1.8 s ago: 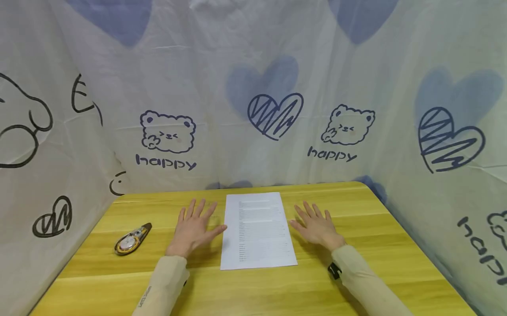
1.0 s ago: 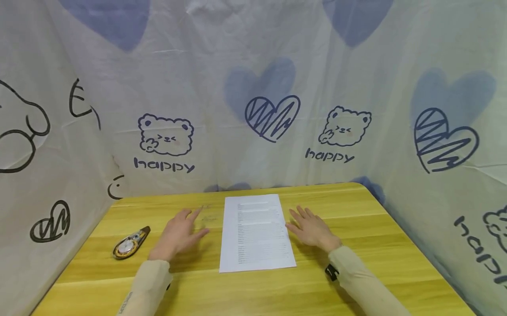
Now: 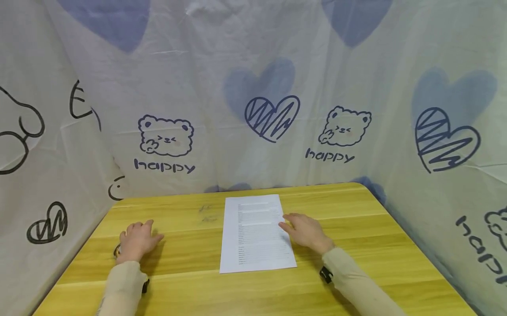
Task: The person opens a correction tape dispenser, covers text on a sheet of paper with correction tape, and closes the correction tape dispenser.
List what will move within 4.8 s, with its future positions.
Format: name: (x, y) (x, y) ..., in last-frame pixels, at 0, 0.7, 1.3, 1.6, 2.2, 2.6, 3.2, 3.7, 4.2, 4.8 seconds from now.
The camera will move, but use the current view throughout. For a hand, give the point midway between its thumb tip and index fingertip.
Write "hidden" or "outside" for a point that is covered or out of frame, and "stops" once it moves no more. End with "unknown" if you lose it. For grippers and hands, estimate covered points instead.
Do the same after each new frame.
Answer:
black and yellow correction tape dispenser: (118, 251) (134, 241) (143, 234) (152, 229) (182, 222) (202, 226) (218, 226) (234, 226) (249, 220) (256, 215)
small dark dispenser cap: (146, 231) (146, 231) (150, 226) (156, 221) (182, 214) (198, 208) (213, 207) (227, 211) (234, 213) (239, 212)
left hand: (162, 224) (146, 232) (152, 227) (159, 222) (191, 213) (206, 205) (221, 204) (238, 209) (244, 209) (246, 209)
right hand: (278, 217) (274, 220) (272, 224) (271, 224) (267, 224) (263, 224) (260, 224) (253, 222) (252, 213) (253, 207)

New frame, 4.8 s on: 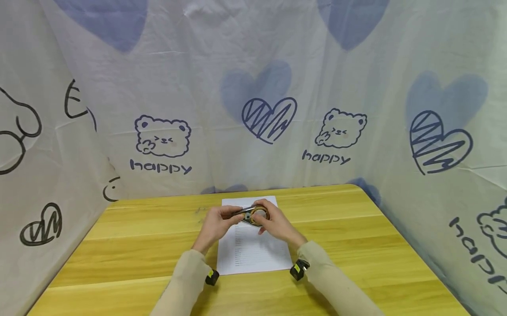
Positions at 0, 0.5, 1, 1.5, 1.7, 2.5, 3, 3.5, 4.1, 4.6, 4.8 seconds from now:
small dark dispenser cap: (236, 213) (238, 216) (237, 221) (235, 219) (231, 218) (213, 220) (195, 221) (181, 225) hidden hidden hidden
left hand: (243, 210) (244, 214) (242, 218) (241, 216) (237, 215) (220, 217) (205, 220) (189, 225) (175, 231) (179, 227) (187, 220)
right hand: (250, 208) (249, 211) (248, 216) (251, 213) (254, 211) (257, 209) (257, 211) (257, 211) (257, 213) stops

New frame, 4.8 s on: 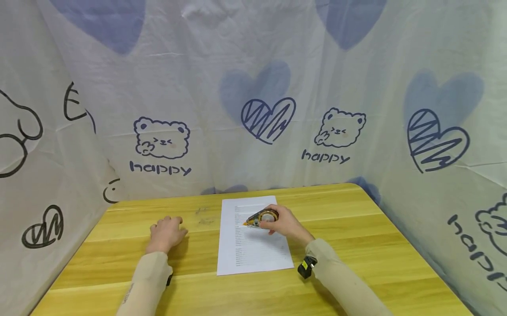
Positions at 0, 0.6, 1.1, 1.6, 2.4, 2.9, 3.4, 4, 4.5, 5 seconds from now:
black and yellow correction tape dispenser: (261, 219) (262, 220) (262, 224) (261, 228) (257, 231) stops
left hand: (187, 222) (210, 223) (229, 230) (239, 239) stops
right hand: (258, 216) (257, 221) (258, 225) (258, 229) (253, 232) (252, 232) (254, 233) stops

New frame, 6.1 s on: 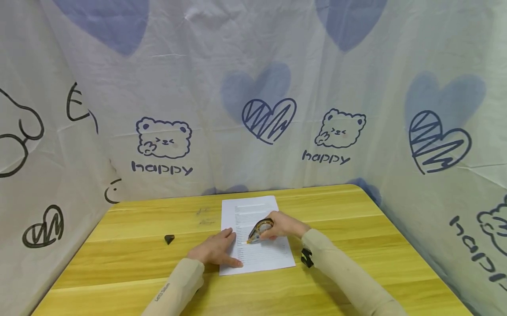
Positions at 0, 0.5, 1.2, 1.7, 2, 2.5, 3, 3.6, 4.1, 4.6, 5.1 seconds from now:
black and yellow correction tape dispenser: (261, 229) (261, 227) (263, 228) (264, 228) (264, 227) (266, 228) (267, 228) (270, 228) (270, 228) stops
right hand: (260, 232) (261, 231) (263, 231) (263, 231) (264, 230) (266, 230) (268, 230) (269, 230) (271, 230) stops

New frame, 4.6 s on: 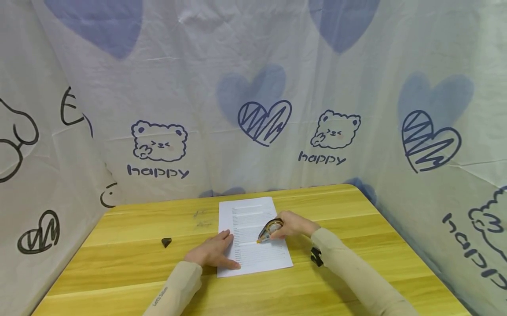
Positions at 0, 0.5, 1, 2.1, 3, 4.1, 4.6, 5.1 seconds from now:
black and yellow correction tape dispenser: (269, 229) (271, 229) (271, 229) (275, 229) (276, 229) (280, 228) stops
right hand: (270, 231) (272, 231) (272, 231) (275, 231) (276, 231) (280, 231) stops

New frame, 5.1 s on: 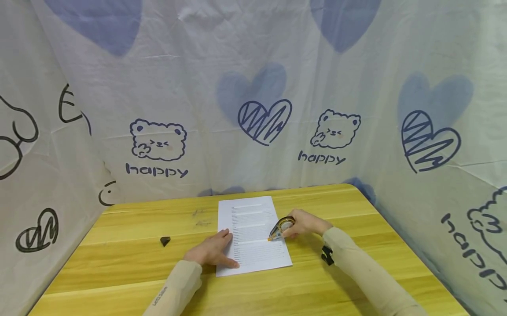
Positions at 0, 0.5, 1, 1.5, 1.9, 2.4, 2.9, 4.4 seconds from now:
right hand: (281, 230) (282, 230) (282, 230) (281, 229) (282, 228) (279, 225) (275, 225) (268, 226)

